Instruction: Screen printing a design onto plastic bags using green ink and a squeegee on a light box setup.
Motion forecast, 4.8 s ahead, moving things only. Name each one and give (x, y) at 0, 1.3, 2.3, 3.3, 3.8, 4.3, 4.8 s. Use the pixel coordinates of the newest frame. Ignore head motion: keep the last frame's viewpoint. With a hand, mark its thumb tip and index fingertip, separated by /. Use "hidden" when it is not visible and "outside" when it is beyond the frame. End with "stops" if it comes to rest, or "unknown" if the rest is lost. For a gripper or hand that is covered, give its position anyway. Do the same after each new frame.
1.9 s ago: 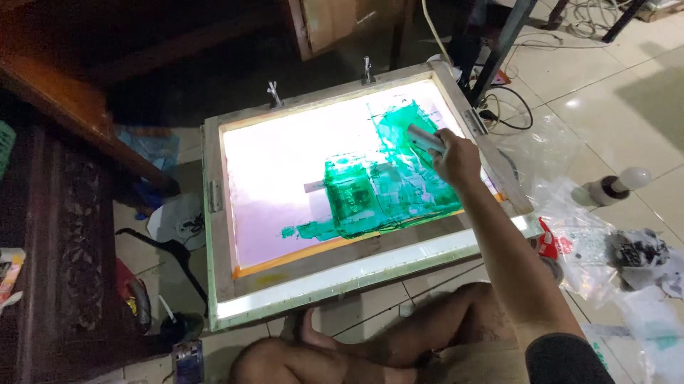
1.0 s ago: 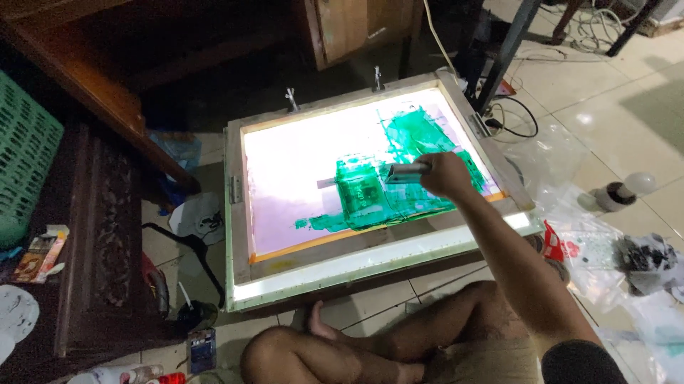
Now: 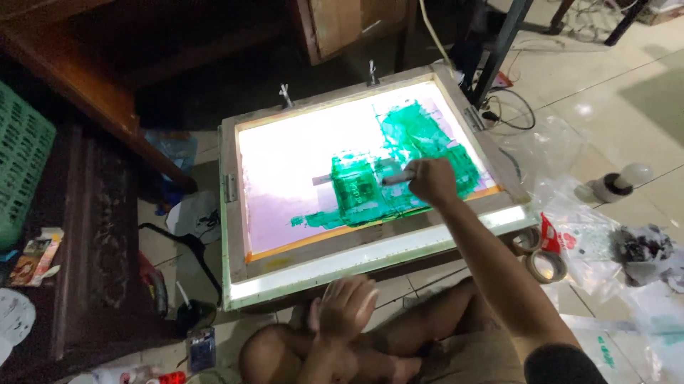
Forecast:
small metal squeegee: (400, 177) (420, 203) (411, 213) (412, 209) (415, 173) (415, 188) (439, 192)
left hand: (379, 283)/(377, 274) (382, 239)/(381, 235) stops
right hand: (418, 180)/(408, 173) (433, 200)/(423, 196) (424, 212)/(414, 206) (427, 210)/(417, 202) (431, 175)/(422, 168) (430, 190)/(421, 184) (454, 187)/(443, 184)

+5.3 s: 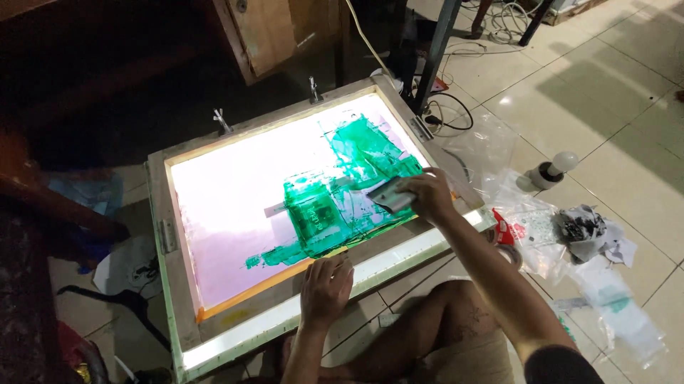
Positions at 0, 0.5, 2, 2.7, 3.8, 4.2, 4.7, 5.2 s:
small metal squeegee: (392, 195) (414, 216) (372, 162) (378, 152) (383, 162) (395, 146) (381, 163) (384, 167)
right hand: (406, 194)/(397, 191) (428, 207)/(417, 209) (380, 172)/(384, 166) (385, 167)/(394, 160) (390, 178)/(397, 172) (398, 164)/(407, 153) (388, 178)/(399, 172) (389, 178)/(400, 174)

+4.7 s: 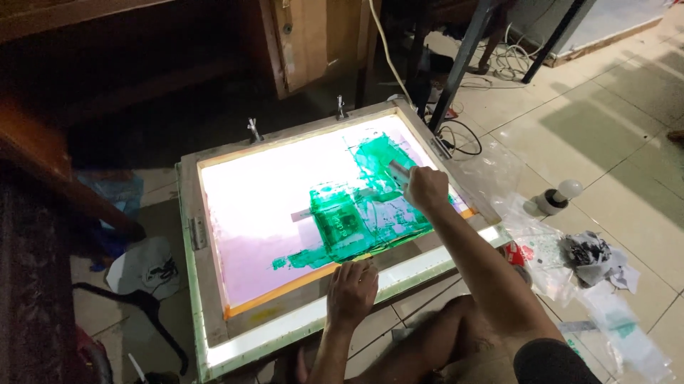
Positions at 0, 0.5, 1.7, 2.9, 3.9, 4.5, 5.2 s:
small metal squeegee: (402, 174) (405, 178) (392, 191) (378, 197) (384, 216) (407, 185) (376, 208)
right hand: (408, 188)/(419, 184) (409, 189)/(420, 185) (398, 198)/(401, 188) (385, 203)/(385, 195) (387, 219)/(387, 212) (420, 196)/(419, 192) (386, 217)/(387, 212)

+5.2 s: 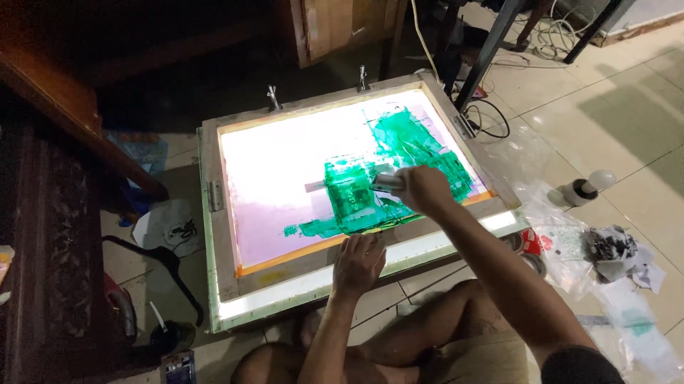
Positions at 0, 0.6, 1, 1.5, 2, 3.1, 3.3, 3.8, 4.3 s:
small metal squeegee: (391, 183) (402, 216) (393, 197) (393, 215) (390, 197) (395, 199) (402, 227) (383, 184) (400, 203)
right hand: (401, 193)/(402, 188) (416, 220)/(405, 211) (400, 199)/(394, 196) (401, 224)/(396, 211) (401, 199)/(392, 198) (405, 198)/(397, 198) (414, 224)/(405, 221) (393, 186)/(385, 181) (410, 200)/(402, 201)

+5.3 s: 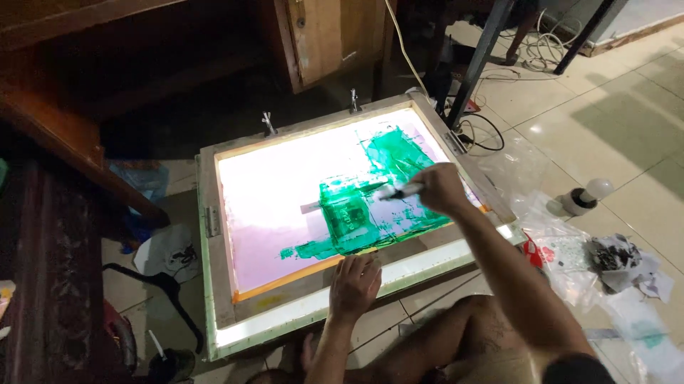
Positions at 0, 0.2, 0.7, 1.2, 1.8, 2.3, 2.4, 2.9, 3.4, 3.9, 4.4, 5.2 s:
small metal squeegee: (400, 192) (443, 219) (423, 195) (433, 154) (417, 155) (419, 154) (413, 156) (393, 164) (379, 180) (379, 192) (383, 192) (387, 199)
right hand: (417, 185)/(409, 186) (458, 213)/(445, 212) (433, 195)/(426, 193) (439, 164)/(448, 146) (426, 167)/(431, 159) (421, 167)/(433, 158) (415, 169)/(428, 160) (398, 172)/(402, 162) (392, 184)/(382, 175) (394, 196)/(384, 190) (398, 194)/(400, 197) (407, 201)/(405, 203)

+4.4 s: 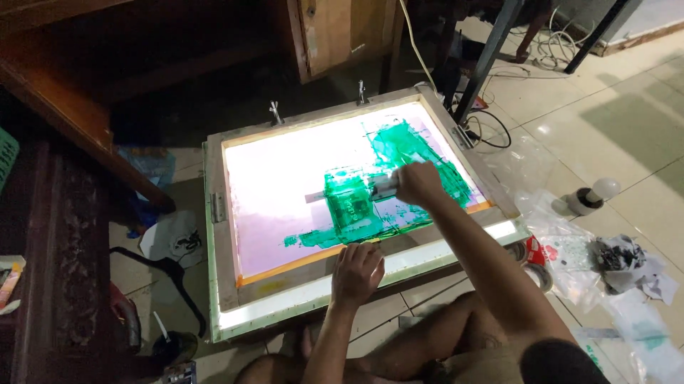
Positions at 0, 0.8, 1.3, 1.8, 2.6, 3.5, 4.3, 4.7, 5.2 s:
small metal squeegee: (386, 186) (390, 192) (393, 189) (390, 201) (388, 196) (388, 193) (383, 183) (381, 162) (399, 221)
right hand: (400, 188)/(403, 191) (409, 195)/(407, 197) (408, 188)/(402, 187) (407, 204)/(395, 202) (405, 197)/(400, 200) (397, 188)/(396, 195) (389, 188)/(387, 185) (399, 165)/(390, 160) (412, 220)/(402, 218)

